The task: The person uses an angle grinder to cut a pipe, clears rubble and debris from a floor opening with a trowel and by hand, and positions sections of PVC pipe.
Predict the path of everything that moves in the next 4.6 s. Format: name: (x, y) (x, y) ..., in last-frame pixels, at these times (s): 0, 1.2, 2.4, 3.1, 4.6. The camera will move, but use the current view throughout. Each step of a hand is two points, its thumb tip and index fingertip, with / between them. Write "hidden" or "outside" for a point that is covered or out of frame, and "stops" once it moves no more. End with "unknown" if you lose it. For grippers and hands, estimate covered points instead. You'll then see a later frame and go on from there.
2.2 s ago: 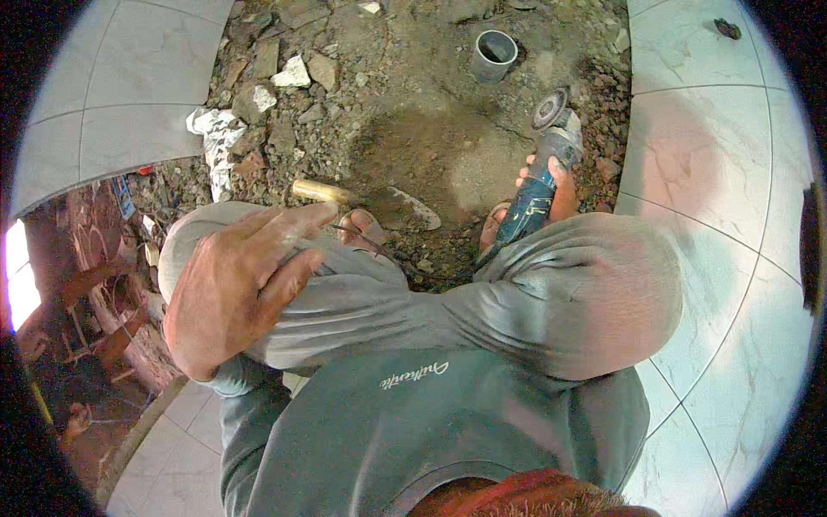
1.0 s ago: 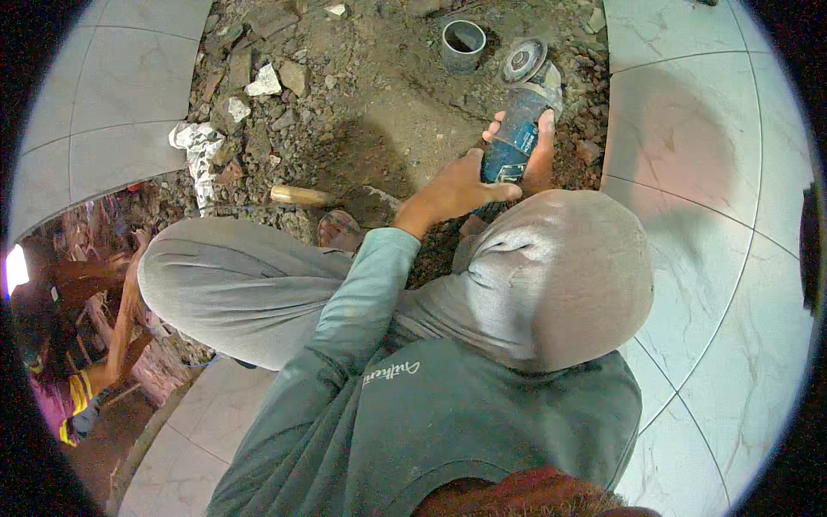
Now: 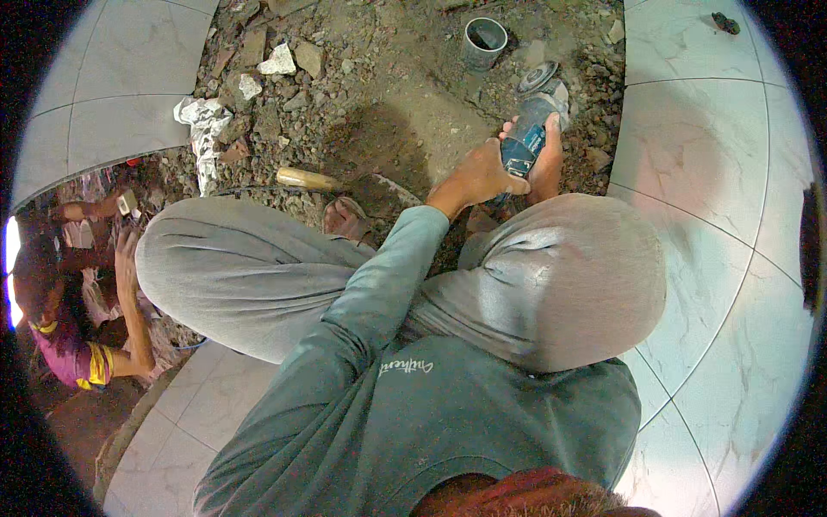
blue angle grinder: (530, 127) (541, 126) (539, 119) (533, 114) (523, 91)
left hand: (523, 192)/(498, 156) (545, 177)/(534, 166) (550, 170)/(537, 147) (544, 163)/(527, 153) (406, 101)/(404, 103)
right hand: (557, 116)/(520, 117) (573, 111)/(534, 107) (573, 103)/(533, 103) (569, 87)/(535, 83) (510, 85)/(525, 80)

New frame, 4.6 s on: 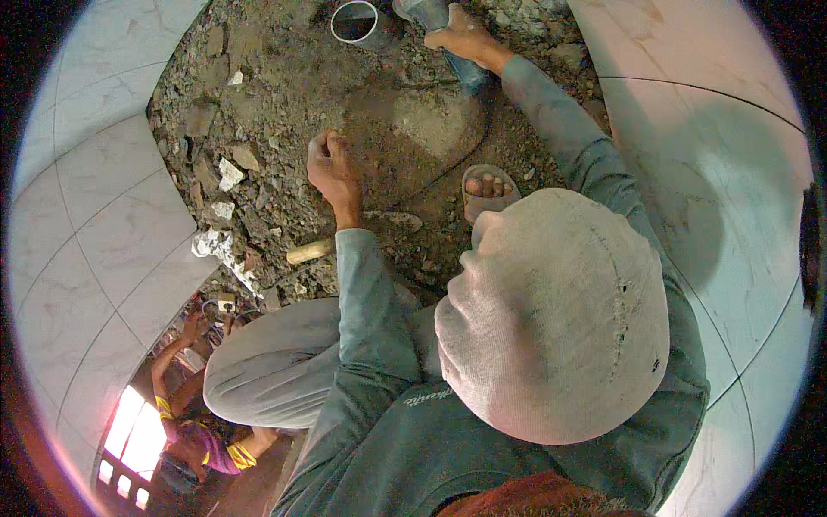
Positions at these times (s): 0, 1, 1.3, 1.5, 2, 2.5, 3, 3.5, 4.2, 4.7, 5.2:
left hand: (335, 137)/(339, 136) (358, 153)/(329, 154) (354, 158)/(328, 161) (356, 155)/(330, 157) (356, 156)/(331, 155) (359, 157)/(333, 157) (360, 154)/(334, 153) (359, 157)/(334, 157) (362, 156)/(334, 155) stops
right hand: (425, 40)/(442, 20) (413, 32)/(439, 0) (405, 40)/(432, 3) (412, 36)/outside (412, 37)/outside (413, 39)/(439, 0) (421, 40)/(444, 1) (416, 44)/(426, 10) (428, 51)/(442, 16) (435, 53)/(444, 26) (440, 58)/(453, 19)

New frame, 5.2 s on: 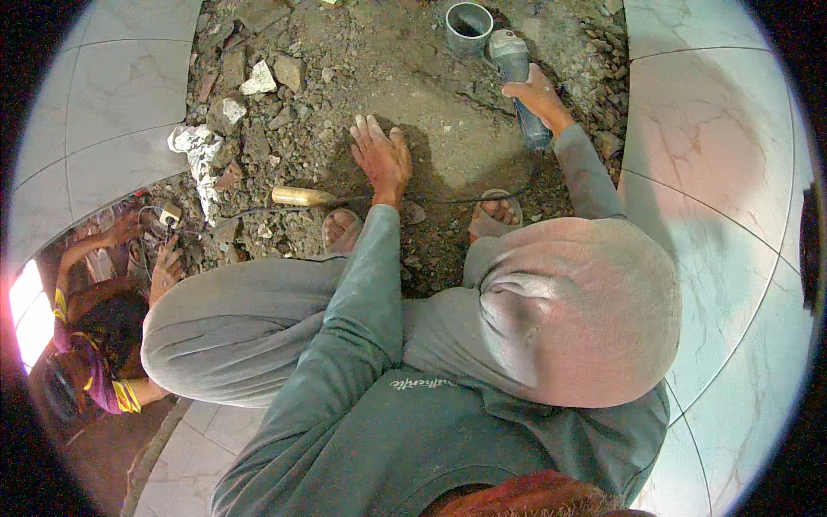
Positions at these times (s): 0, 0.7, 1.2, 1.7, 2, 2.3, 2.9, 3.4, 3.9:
blue angle grinder: (519, 85) (520, 95) (511, 97) (512, 98) (507, 99) (505, 100) (497, 101) (528, 107) (481, 104)
right hand: (504, 89)/(525, 65) (505, 97)/(525, 71) (500, 100)/(529, 72) (499, 104)/(516, 76) (494, 104)/(506, 83) (492, 107)/(515, 75) (485, 108)/(497, 85) (518, 119)/(525, 106) (467, 117)/(478, 95)

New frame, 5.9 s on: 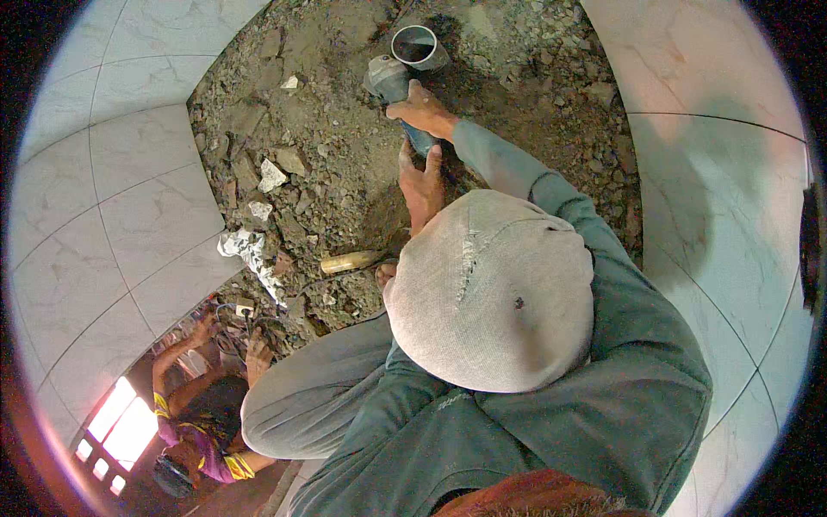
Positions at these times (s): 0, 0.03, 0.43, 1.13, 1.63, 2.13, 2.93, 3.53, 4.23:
blue angle grinder: (404, 103) (404, 103) (397, 106) (482, 42) (473, 51) (472, 48) (471, 45) (465, 40) (465, 41)
left hand: (439, 147)/(407, 140) (440, 147)/(406, 140) (407, 164)/(407, 155) (353, 125)/(353, 126) (405, 59)/(388, 70) (351, 121)/(334, 118) (338, 172)/(312, 169) stops
right hand: (389, 112)/(408, 98) (389, 113)/(407, 99) (387, 119)/(400, 86) (470, 51)/(484, 22) (465, 60)/(477, 40) (464, 55)/(474, 29) (463, 58)/(474, 30) (464, 54)/(463, 30) (462, 56)/(459, 22)

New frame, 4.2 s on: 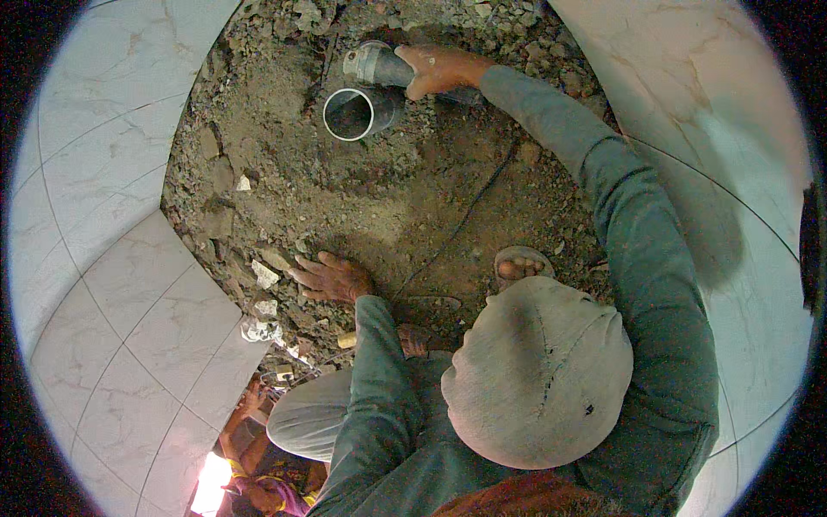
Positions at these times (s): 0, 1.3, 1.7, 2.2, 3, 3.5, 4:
blue angle grinder: (408, 71) (405, 71) (410, 70) (413, 73) (426, 74) (430, 75) (426, 70)
right hand: (411, 93)/(395, 47) (411, 93)/(395, 46) (415, 92)/(401, 45) (417, 97)/(408, 50) (431, 96)/(421, 51) (429, 101)/(419, 50) (424, 99)/(415, 51)

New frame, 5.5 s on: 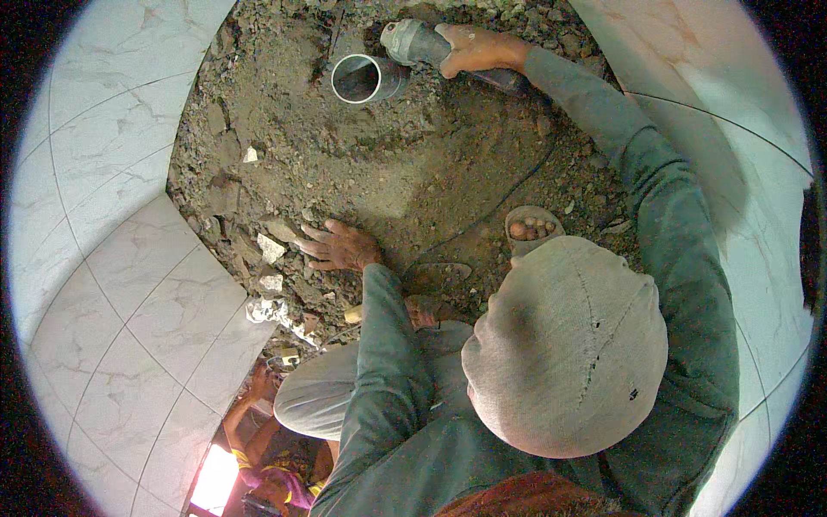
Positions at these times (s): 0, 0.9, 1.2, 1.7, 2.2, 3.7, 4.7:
blue angle grinder: (447, 53) (430, 52) (428, 52) (433, 45) (436, 45) (441, 69) (394, 139)
right hand: (446, 69)/(438, 26) (429, 71)/(421, 26) (428, 74)/(416, 31) (435, 67)/(429, 29) (436, 62)/(431, 23) (435, 82)/(434, 55) (391, 105)/(382, 118)

